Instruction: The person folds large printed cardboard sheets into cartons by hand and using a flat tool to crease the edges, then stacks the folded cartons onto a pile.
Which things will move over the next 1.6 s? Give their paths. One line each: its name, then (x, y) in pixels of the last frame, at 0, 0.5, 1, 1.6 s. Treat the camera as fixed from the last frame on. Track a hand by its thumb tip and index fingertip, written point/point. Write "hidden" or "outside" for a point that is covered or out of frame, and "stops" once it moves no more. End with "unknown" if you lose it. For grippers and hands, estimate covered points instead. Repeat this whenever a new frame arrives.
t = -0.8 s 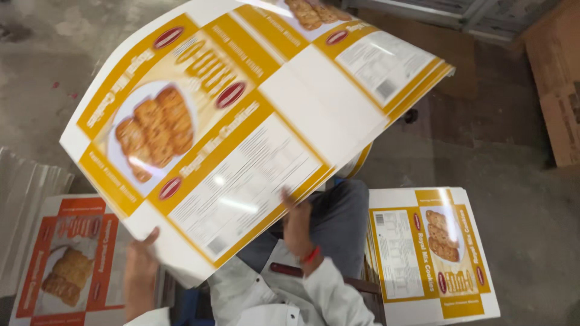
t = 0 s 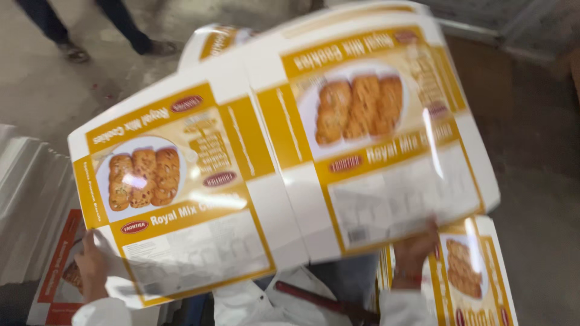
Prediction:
stack of yellow and white printed cookie carton sheets: (276, 149) (343, 150) (323, 131) (237, 100)
left hand: (102, 227)/(105, 225) (119, 181)/(127, 172) (205, 190)/(207, 183) (206, 229)/(199, 204)

